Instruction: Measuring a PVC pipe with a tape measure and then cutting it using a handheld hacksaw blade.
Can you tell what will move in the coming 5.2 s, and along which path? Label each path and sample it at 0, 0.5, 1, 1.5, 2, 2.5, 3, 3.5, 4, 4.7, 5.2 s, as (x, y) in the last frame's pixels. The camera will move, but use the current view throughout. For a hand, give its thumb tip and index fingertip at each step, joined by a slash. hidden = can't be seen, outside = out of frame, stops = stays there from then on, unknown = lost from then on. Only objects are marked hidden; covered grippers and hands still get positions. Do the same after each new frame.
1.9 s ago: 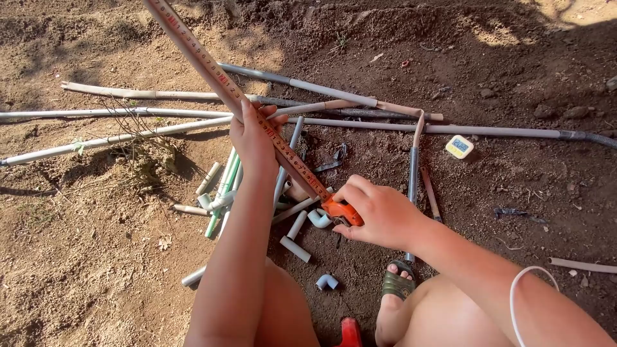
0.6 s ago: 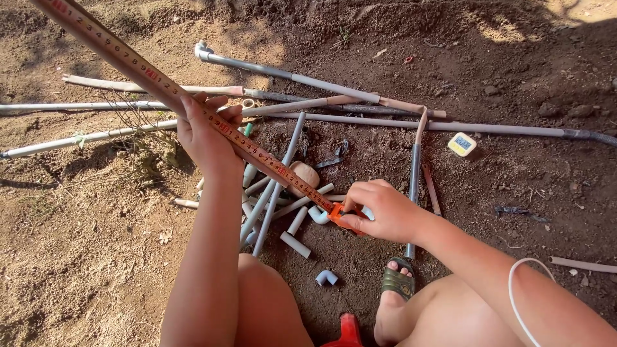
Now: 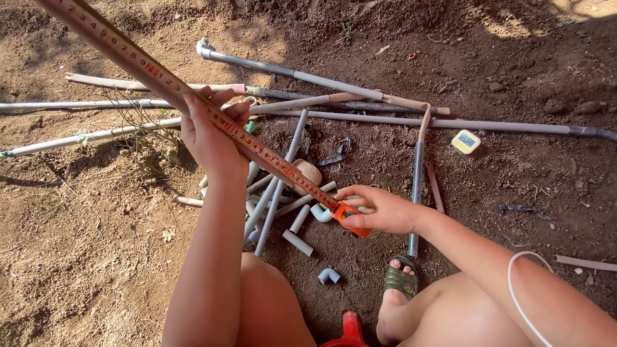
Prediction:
orange tape measure: (353, 219) (357, 220) (355, 220) (356, 220) (361, 221) (366, 221) (369, 222) (372, 224) (370, 222) (370, 222) (373, 214)
tan straight PVC pipe: (198, 111) (200, 110) (200, 109) (206, 110) (207, 107) (215, 106) (214, 105) (211, 100) (215, 100) (219, 105) (204, 188)
left hand: (185, 98)/(205, 92) (186, 97)/(206, 90) (190, 98)/(212, 89) (197, 100)/(218, 90) (202, 99)/(224, 92) (213, 98)/(231, 94) (206, 106)/(235, 98) (213, 108)/(238, 99) (216, 111)/(225, 100) (225, 111)/(242, 112) (201, 201)/(201, 195)
right hand: (342, 223)/(337, 199) (338, 219)/(334, 210) (342, 215)/(336, 211) (344, 214)/(337, 212) (344, 213)/(340, 215) (349, 210)/(345, 215) (351, 206)/(348, 213) (354, 206)/(349, 215) (354, 205)/(348, 213) (354, 202)/(353, 202) (357, 192)/(353, 200)

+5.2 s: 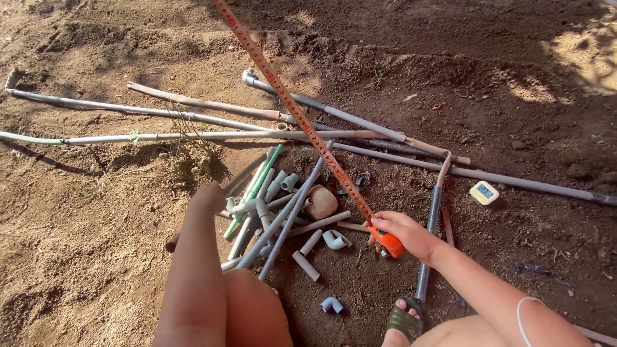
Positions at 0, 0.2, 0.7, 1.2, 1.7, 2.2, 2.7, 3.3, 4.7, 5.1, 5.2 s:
orange tape measure: (387, 241) (393, 242) (400, 239) (389, 231) (377, 228) (379, 232) (381, 238) (399, 265) (407, 297) (411, 294) (412, 294)
tan straight PVC pipe: (224, 193) (217, 191) (250, 214) (253, 243) stops
bent gray pipe assembly with elbows: (232, 264) (232, 264) (232, 264) (232, 264) (211, 262) (225, 260) (229, 259) (211, 218) (92, 70) (86, 85) (91, 89)
left hand: (220, 204)/(219, 199) (216, 202)/(214, 191) (247, 237)/(248, 236) (220, 267)/(217, 264) (226, 272)/(228, 267) (230, 267)/(230, 269) (208, 283)/(203, 284) (210, 246)/(202, 253) (190, 133)/(221, 152) (167, 139)/(213, 139) (168, 137)/(211, 145)
right hand: (374, 218)/(368, 224) (379, 218)/(374, 225) (390, 217)/(382, 225) (381, 214)/(370, 223) (366, 208)/(359, 220) (369, 213)/(362, 223) (371, 218)/(363, 228) (387, 247)/(377, 245) (393, 285)/(380, 285) (400, 283)/(386, 283) (401, 282)/(386, 281)

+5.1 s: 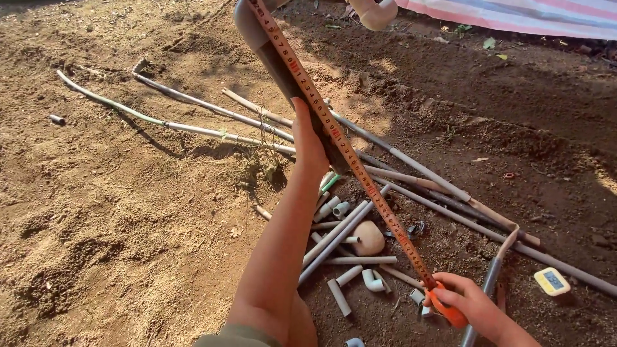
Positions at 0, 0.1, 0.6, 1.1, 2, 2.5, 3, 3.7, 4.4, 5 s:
orange tape measure: (446, 305) (447, 305) (445, 304) (449, 298) (451, 291) (443, 288) (444, 293) (443, 290) (431, 286) (439, 294)
bent gray pipe assembly with elbows: (265, 43) (267, 47) (259, 57) (316, 83) (278, 189) (270, 178) (248, 180) stops
off-white straight PVC pipe: (292, 217) (292, 217) (292, 217) (292, 217) (292, 217) (292, 217) (292, 217) (292, 224) (292, 231) (296, 225)
left hand: (294, 101)/(325, 112) (295, 100)/(322, 116) (283, 105)/(314, 124) (311, 132)/(307, 151) (264, 209)/(254, 227) (251, 195)/(231, 199) (246, 205)/(226, 197) (272, 247)/(271, 244) (277, 254)/(269, 249) (278, 250)/(273, 246)
right hand: (438, 291)/(422, 289) (439, 290)/(423, 287) (435, 289)/(421, 288) (442, 281)/(425, 275) (444, 273)/(430, 270) (435, 272)/(424, 265) (435, 277)/(424, 272) (435, 273)/(424, 273) (421, 273)/(413, 271) (429, 279)/(422, 279)

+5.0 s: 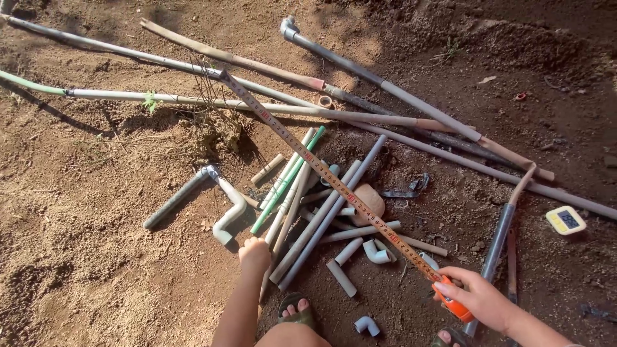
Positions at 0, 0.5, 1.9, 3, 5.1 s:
orange tape measure: (453, 300) (462, 302) (520, 340) (523, 346) (529, 341)
off-white straight PVC pipe: (283, 209) (263, 210) (266, 218) (247, 227) (282, 161)
left hand: (267, 251)/(260, 248) (251, 220)/(243, 217) (87, 118)/(144, 77) (43, 118)/(134, 109) (139, 74)/(151, 69)
right hand: (440, 285)/(430, 279) (450, 286)/(438, 276) (512, 334)/(485, 310) (508, 329)/(488, 311) outside/(495, 301)

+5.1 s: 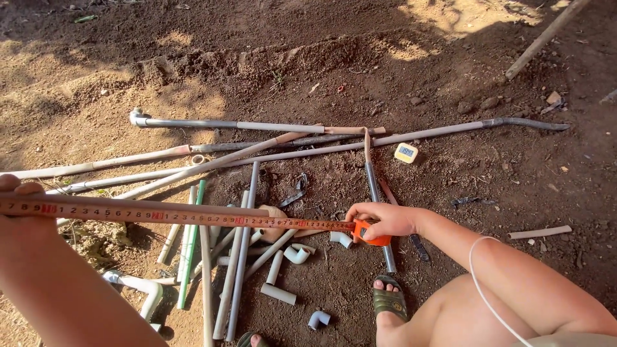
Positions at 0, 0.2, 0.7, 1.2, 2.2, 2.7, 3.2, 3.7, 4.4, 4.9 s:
orange tape measure: (371, 232) (371, 231) (374, 224) (375, 223) (373, 220) (385, 220) (386, 221) (382, 220) (398, 196) (417, 216)
off-white straight PVC pipe: (145, 205) (147, 202) (140, 197) (137, 197) (142, 195) (143, 189) (141, 188) (139, 189) (111, 241) (141, 259)
left hand: outside outside outside outside outside outside/(20, 166) outside/(26, 168) outside/(18, 168) (56, 176)/(65, 176) (128, 201)/(142, 225)
right hand: (369, 237)/(347, 222) (369, 236)/(352, 221) (366, 229)/(354, 222) (367, 225)/(354, 222) (366, 222)/(354, 219) (379, 221)/(366, 215) (380, 221)/(367, 215) (376, 221)/(364, 218) (393, 183)/(386, 192) (414, 201)/(409, 214)

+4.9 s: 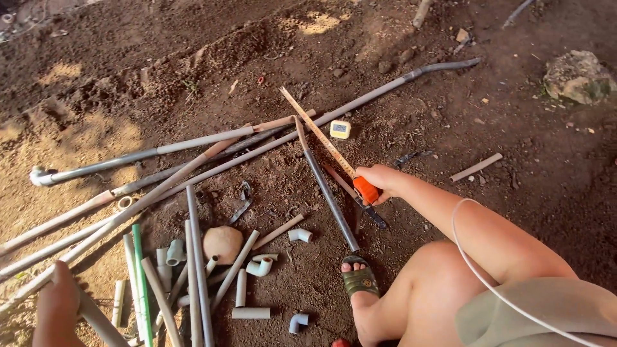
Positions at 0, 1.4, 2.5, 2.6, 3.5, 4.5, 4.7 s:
orange tape measure: (365, 189) (359, 201) (344, 213) (341, 215) (344, 215) (335, 221) (331, 223)
off-white straight PVC pipe: (94, 318) (132, 328) stops
gray straight PVC pipe: (194, 286) (194, 286) (194, 286) (194, 286) (166, 261) (119, 257) (112, 258)
right hand: (359, 176)/(358, 189) (350, 190)/(351, 200) (334, 206)/(333, 207) (332, 208)/(330, 210) (333, 209)/(332, 217) (321, 213)/(318, 220) (318, 215)/(314, 221)

